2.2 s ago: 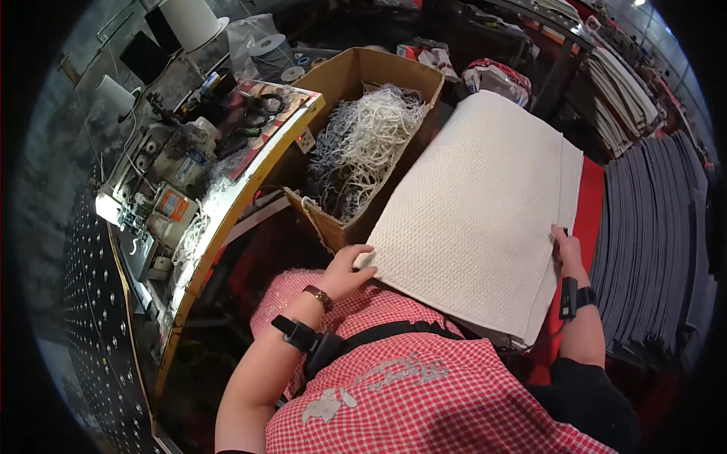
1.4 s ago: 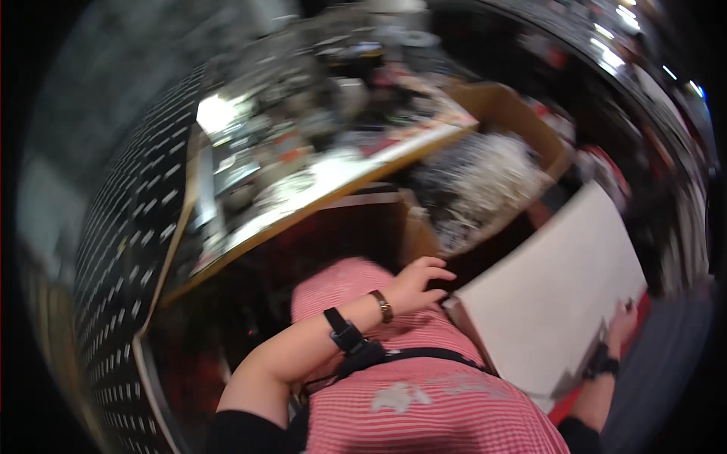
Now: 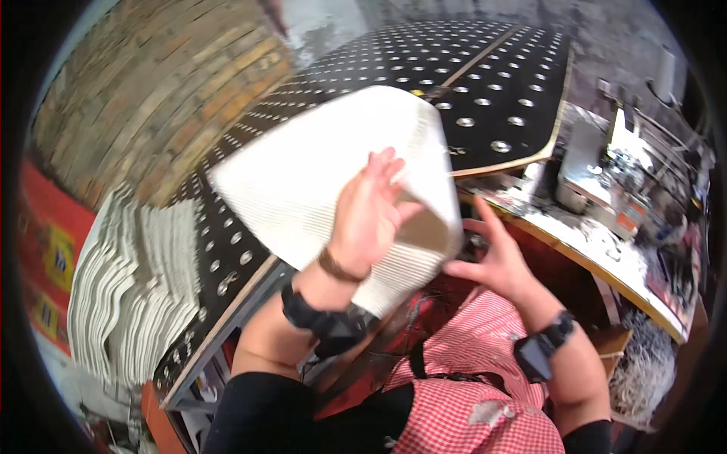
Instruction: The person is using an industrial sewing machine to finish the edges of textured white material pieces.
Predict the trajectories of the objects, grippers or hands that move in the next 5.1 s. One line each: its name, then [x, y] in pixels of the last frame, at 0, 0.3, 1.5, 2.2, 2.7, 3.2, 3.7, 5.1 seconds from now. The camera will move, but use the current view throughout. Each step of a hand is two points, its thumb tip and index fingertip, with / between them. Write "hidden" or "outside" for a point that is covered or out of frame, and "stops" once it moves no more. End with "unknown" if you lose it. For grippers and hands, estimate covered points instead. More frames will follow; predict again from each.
white textured mat: [324, 182] [452, 206] [505, 192] [530, 143] [514, 108] [493, 163] [511, 198] [521, 207]
small dark lighter: [473, 246] [566, 244] [580, 282] [602, 256] [596, 223] [606, 216] [615, 209] [564, 316]
left hand: [369, 157]/[397, 155] [337, 221]/[321, 214] [353, 189]/[354, 176] [405, 119]/[407, 119] [417, 101]/[410, 103] [368, 266]/[369, 239] [330, 248]/[347, 230] [335, 238]/[375, 213]
right hand: [456, 257]/[470, 215] [550, 229]/[553, 222] [564, 267]/[580, 241] [590, 237]/[591, 231] [590, 213]/[595, 201] [446, 254]/[445, 228] [602, 197]/[604, 190] [539, 313]/[569, 267]

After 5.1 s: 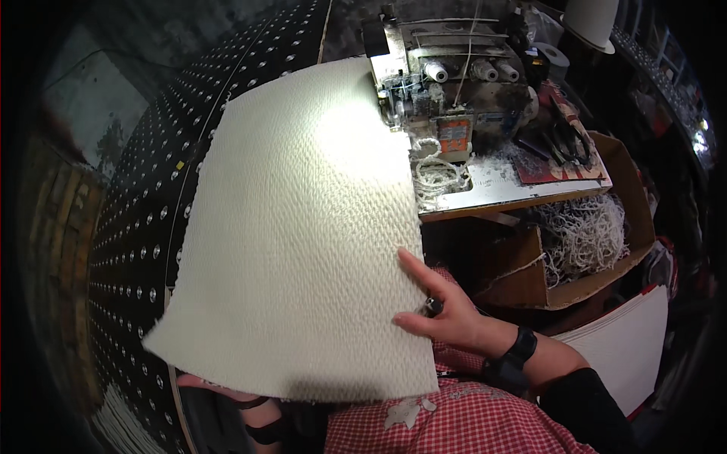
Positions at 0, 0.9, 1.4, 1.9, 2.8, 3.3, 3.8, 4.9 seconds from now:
white textured mat: [307, 233] [299, 163] [305, 111] [276, 119] [287, 235] [284, 193] [291, 139] [275, 211]
small dark lighter: [432, 306] [451, 251] [426, 167] [431, 196] [424, 205] [436, 238] [435, 197] [294, 311]
left hand: [192, 377]/[201, 331] [191, 235]/[183, 219] [202, 168]/[203, 164] [206, 225]/[202, 203] [195, 356]/[180, 338] [178, 283]/[173, 269] [184, 211]/[186, 205] [194, 370]/[195, 337]
right hand: [400, 324]/[401, 254] [414, 249]/[412, 234] [409, 168]/[405, 159] [405, 189]/[412, 158] [395, 203]/[395, 176] [405, 235]/[404, 204] [411, 191]/[408, 184] [289, 326]/[294, 320]

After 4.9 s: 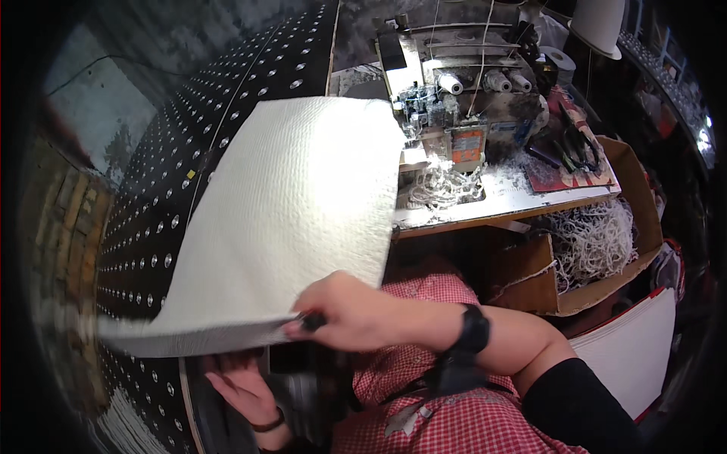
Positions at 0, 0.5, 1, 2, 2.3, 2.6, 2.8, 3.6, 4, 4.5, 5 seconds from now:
white textured mat: [290, 221] [303, 268] [311, 260] [323, 215] [323, 185] [317, 155] [316, 134] [280, 119] [278, 123] [301, 102] [307, 102]
small dark lighter: [311, 322] [418, 183] [435, 191] [455, 308] [467, 294] [474, 279] [479, 274] [466, 276] [423, 247] [378, 172] [376, 172]
left hand: [207, 379]/[207, 347] [223, 423]/[223, 384] [250, 420]/[245, 377] [198, 311]/[215, 284] [216, 237]/[228, 226] [226, 196]/[231, 185] [237, 167]/[240, 160] [217, 172]/[205, 157] [357, 166]/[376, 147] [348, 156]/[344, 147] [346, 157]/[341, 153]
right hand: [307, 338]/[311, 331] [396, 184]/[396, 161] [414, 192]/[413, 169] [421, 321]/[420, 262] [432, 292]/[426, 264] [444, 271]/[432, 254] [451, 265]/[442, 248] [442, 273]/[431, 264] [419, 260]/[418, 250] [382, 155]/[372, 183] [380, 153]/[370, 182]

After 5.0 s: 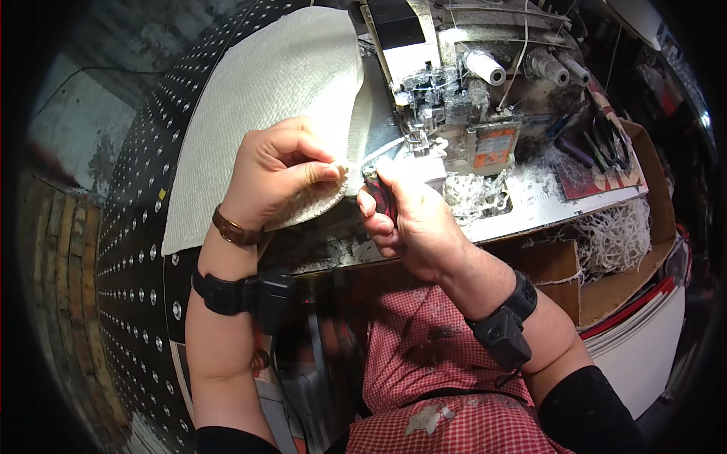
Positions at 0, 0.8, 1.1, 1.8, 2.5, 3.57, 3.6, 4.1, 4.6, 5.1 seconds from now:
white textured mat: [273, 102] [235, 113] [130, 258] hidden [624, 389] hidden hidden hidden [647, 371] [647, 371]
white textured mat: hidden hidden hidden hidden hidden hidden hidden outside [252, 343] [285, 314]
small dark lighter: [378, 193] [371, 166] [308, 266] [602, 436] [614, 430] hidden hidden [283, 395] [415, 290] [452, 210]
left hand: [336, 173]/[328, 168] [325, 171]/[320, 164] [219, 288]/[214, 273] unknown
right hand: [383, 165]/[371, 209] [383, 172]/[367, 182] [314, 268]/[327, 246] [578, 437]/[585, 435] [613, 423]/[610, 424] [480, 240]/[470, 239] [465, 247]/[455, 246] [293, 419]/[244, 358] [374, 298]/[374, 257] [415, 217]/[418, 169]

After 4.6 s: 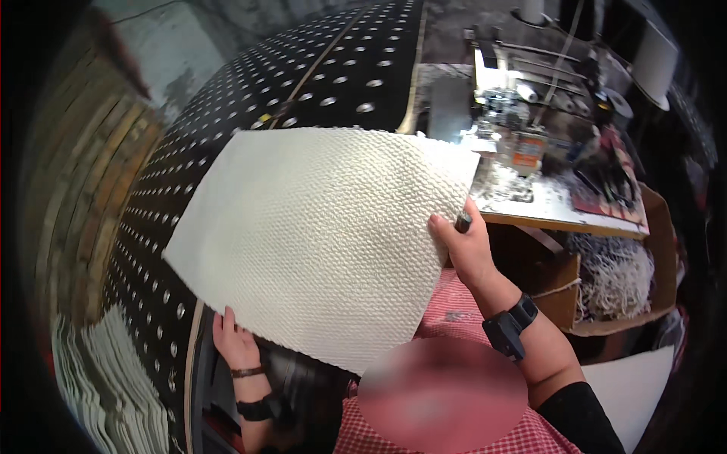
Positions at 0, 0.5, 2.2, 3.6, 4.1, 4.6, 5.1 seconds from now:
white textured mat: [318, 233] [359, 216] [415, 96] [375, 227] [384, 201] [388, 194] [394, 160]
small dark lighter: [462, 222] [497, 183] [516, 177] [494, 182] [488, 262] [486, 293] [510, 286]
left hand: [230, 309]/[224, 302] [238, 317]/[231, 303] [304, 123]/[301, 124] [226, 366]/[239, 327] [274, 328]/[276, 289] [209, 292]/[230, 263] [254, 210]/[247, 193]
right hand: [435, 216]/[441, 194] [474, 176]/[482, 153] [505, 170]/[505, 164] [476, 177]/[480, 156] [464, 264]/[477, 213] [458, 299]/[476, 240] [477, 280]/[479, 257]

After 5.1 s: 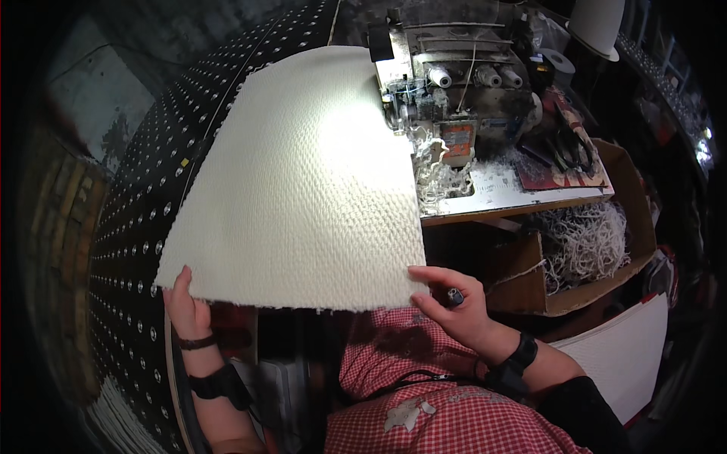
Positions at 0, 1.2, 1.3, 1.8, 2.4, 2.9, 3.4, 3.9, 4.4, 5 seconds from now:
white textured mat: [301, 187] [288, 108] [269, 165] [286, 251] [293, 215] [292, 160] [299, 114] [258, 204] [288, 231] [300, 250]
small dark lighter: [454, 297] [431, 196] [422, 200] [433, 213] [442, 229] [448, 231] [429, 167] [301, 287] [427, 168] [424, 203]
left hand: [186, 268]/[177, 252] [199, 182]/[201, 168] [228, 279]/[218, 246] [188, 365]/[188, 343] [177, 302]/[177, 285] [177, 223]/[181, 215] [188, 183]/[186, 180] [199, 350]/[201, 334] [193, 358]/[187, 333] [213, 401]/[214, 367]
right hand: [416, 299]/[413, 274] [410, 191]/[415, 164] [397, 189]/[404, 160] [403, 211]/[400, 187] [411, 229]/[410, 203] [413, 227]/[409, 211] [406, 166]/[404, 156] [303, 283]/[293, 258] [387, 178]/[397, 164] [400, 204]/[402, 175]

